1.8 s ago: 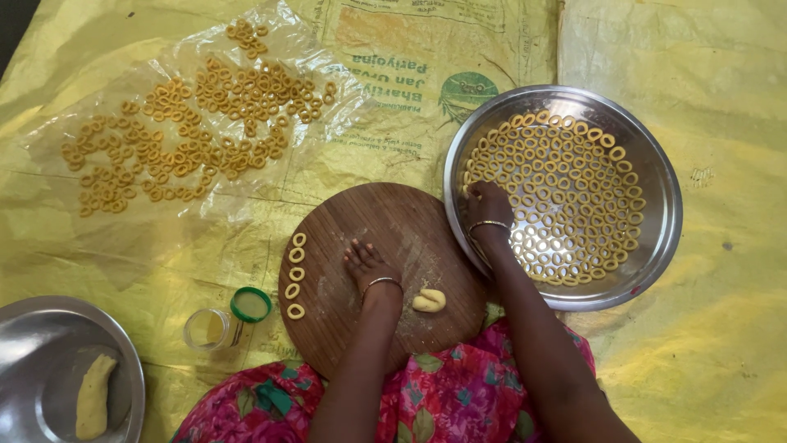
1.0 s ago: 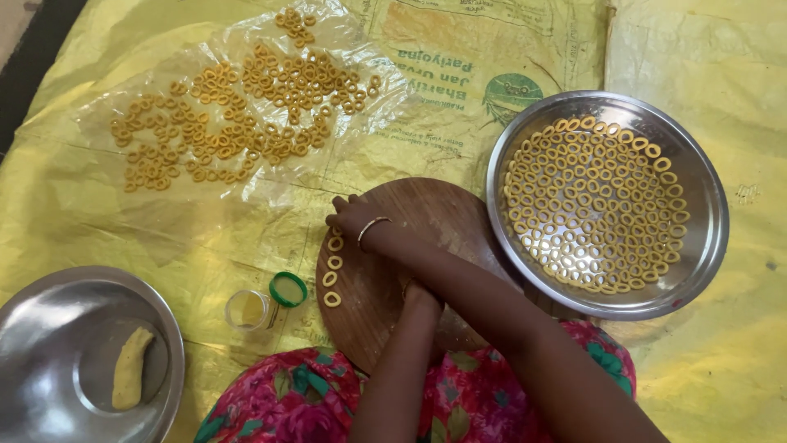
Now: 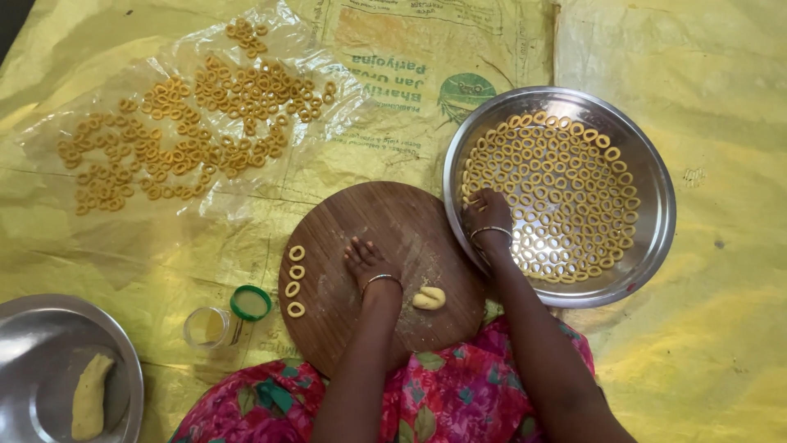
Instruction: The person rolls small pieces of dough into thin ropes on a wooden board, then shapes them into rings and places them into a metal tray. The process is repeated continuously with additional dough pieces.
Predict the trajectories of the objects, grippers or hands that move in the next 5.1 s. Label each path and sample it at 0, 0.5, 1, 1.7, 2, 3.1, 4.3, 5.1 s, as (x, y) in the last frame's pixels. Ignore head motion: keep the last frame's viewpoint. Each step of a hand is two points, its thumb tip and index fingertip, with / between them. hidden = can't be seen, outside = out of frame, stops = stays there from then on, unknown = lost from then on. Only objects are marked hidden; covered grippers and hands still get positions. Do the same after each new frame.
yellow dough ring: (296, 252) (296, 252) (296, 252) (296, 252) (296, 252) (304, 237) (470, 210) hidden
right hand: (470, 208)/(475, 202) (469, 203)/(472, 200) (482, 202)/(485, 198) (472, 201)/(475, 198) (472, 200)/(476, 198) (316, 239)/(310, 226) (477, 212)/(477, 207) (470, 204)/(476, 204)

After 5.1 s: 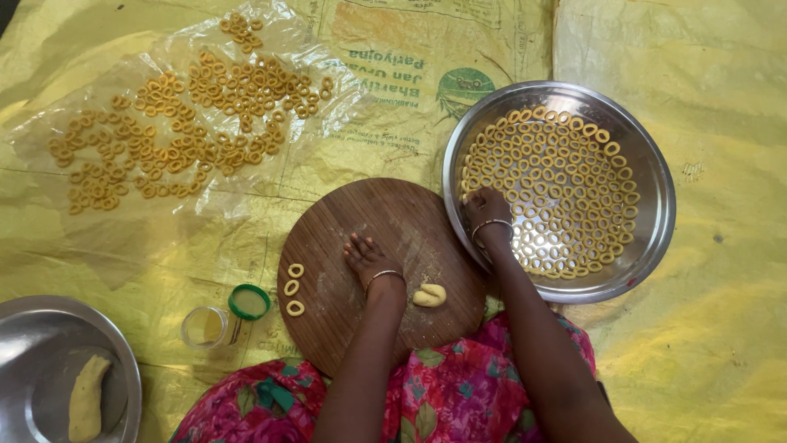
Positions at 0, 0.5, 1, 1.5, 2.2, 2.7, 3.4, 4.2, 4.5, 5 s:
yellow dough ring: (295, 269) (295, 269) (295, 269) (295, 269) (298, 256) (489, 232) (480, 229) hidden hidden hidden
left hand: (385, 285)/(367, 239) (383, 289)/(366, 240) (386, 288)/(366, 238) (392, 253)/(369, 231) (414, 243)/(389, 223) (388, 262)/(368, 236) (387, 289)/(369, 240) stops
right hand: (469, 201)/(474, 201) (469, 199)/(476, 198) (475, 216)/(480, 212) (465, 202)/(467, 197) (295, 253)/(297, 242) (491, 224)/(495, 217) (484, 231)/(482, 221) stops

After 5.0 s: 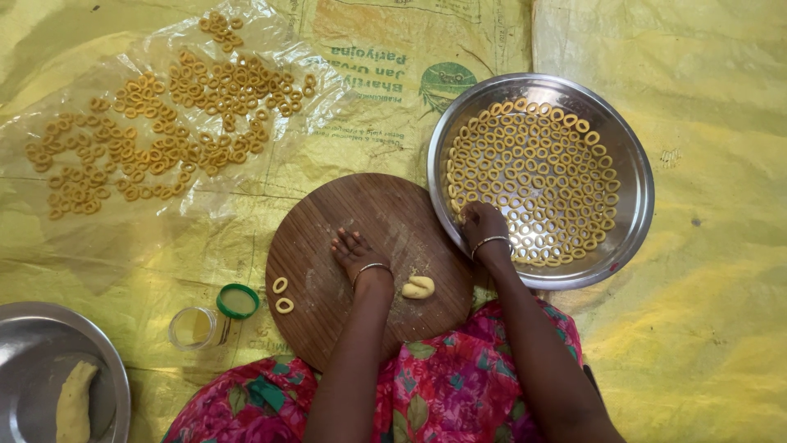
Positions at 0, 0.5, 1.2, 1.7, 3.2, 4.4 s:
yellow dough ring: (280, 284) (280, 284) (280, 284) (270, 282) (453, 183) hidden
left hand: (374, 286)/(354, 234) (374, 285)/(353, 233) (382, 249)/(353, 225) (390, 255)/(364, 229) (373, 280)/(350, 232) unknown
right hand: (469, 222)/(467, 212) (469, 234)/(476, 223) (413, 204)/(421, 195) (280, 273)/(265, 272) (455, 187)/(457, 182) (386, 214)/(380, 204)

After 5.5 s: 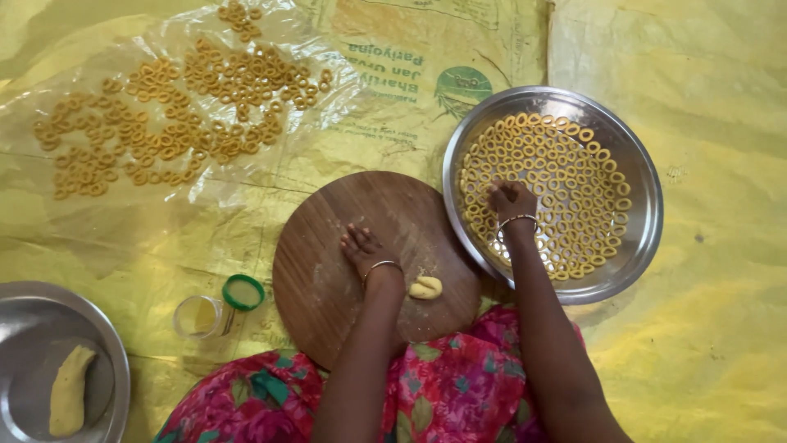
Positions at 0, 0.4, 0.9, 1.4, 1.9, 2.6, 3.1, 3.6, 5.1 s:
yellow dough ring: (494, 187) (480, 194) (476, 203) hidden hidden hidden hidden hidden hidden
left hand: (384, 261)/(363, 228) (382, 268)/(361, 227) (382, 280)/(363, 227) (384, 278)/(364, 227) (387, 276)/(365, 227) (388, 276)/(364, 227) (389, 277)/(364, 227) (383, 265)/(362, 228) (387, 269)/(366, 227)
right hand: (486, 184)/(487, 183) (480, 193)/(482, 191) (476, 207)/(479, 202) (474, 197)/(480, 195) (471, 200)/(476, 198) (470, 200)/(475, 197) (473, 195)/(478, 195) (482, 206)/(483, 207) (507, 194)/(530, 168)

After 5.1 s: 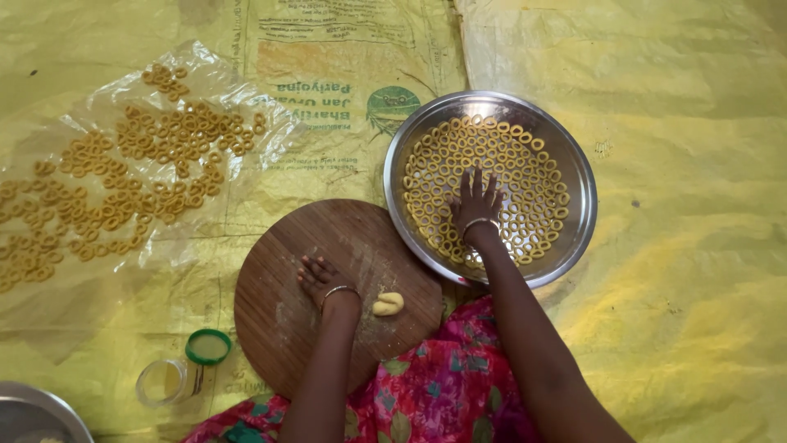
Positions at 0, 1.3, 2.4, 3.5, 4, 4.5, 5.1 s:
left hand: (344, 295)/(316, 256) (343, 307)/(315, 260) (344, 306)/(313, 259) (341, 313)/(312, 261) (344, 310)/(311, 262) (341, 316)/(313, 263) (345, 307)/(312, 260)
right hand: (449, 200)/(466, 172) (448, 195)/(467, 169) (461, 186)/(466, 166) (469, 183)/(466, 168) (470, 176)/(469, 165) (464, 181)/(461, 172) (474, 188)/(477, 179)

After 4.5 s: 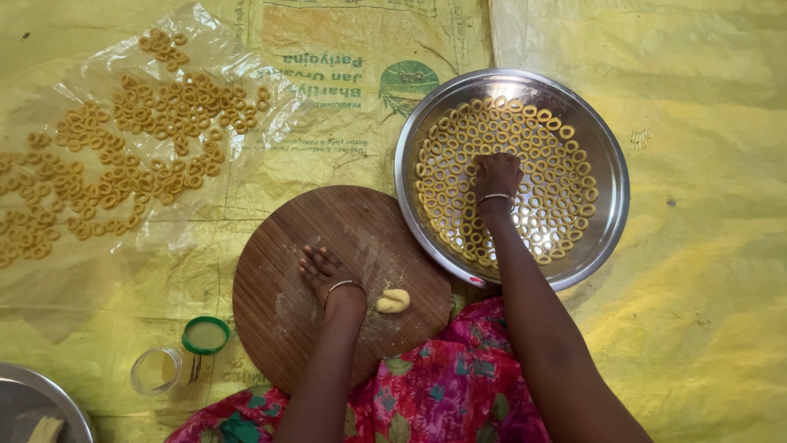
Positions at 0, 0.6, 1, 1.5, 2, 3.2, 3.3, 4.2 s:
small folded lump of yellow dough: (392, 300) (392, 300) (392, 300) (392, 300) (392, 300) (364, 285) (364, 291) (377, 298)
left hand: (346, 303)/(319, 247) (351, 294)/(318, 245) (350, 301)/(319, 246) (346, 297)/(318, 245) (345, 296)/(318, 244) (327, 329)/(270, 290) (329, 327)/(270, 292) (322, 315)/(278, 286)
right hand: (480, 168)/(477, 160) (490, 176)/(494, 167) (498, 167)/(499, 161) (505, 170)/(500, 160) (533, 174)/(535, 167) (360, 314)/(365, 276) (356, 321)/(363, 281) (367, 342)/(360, 304)

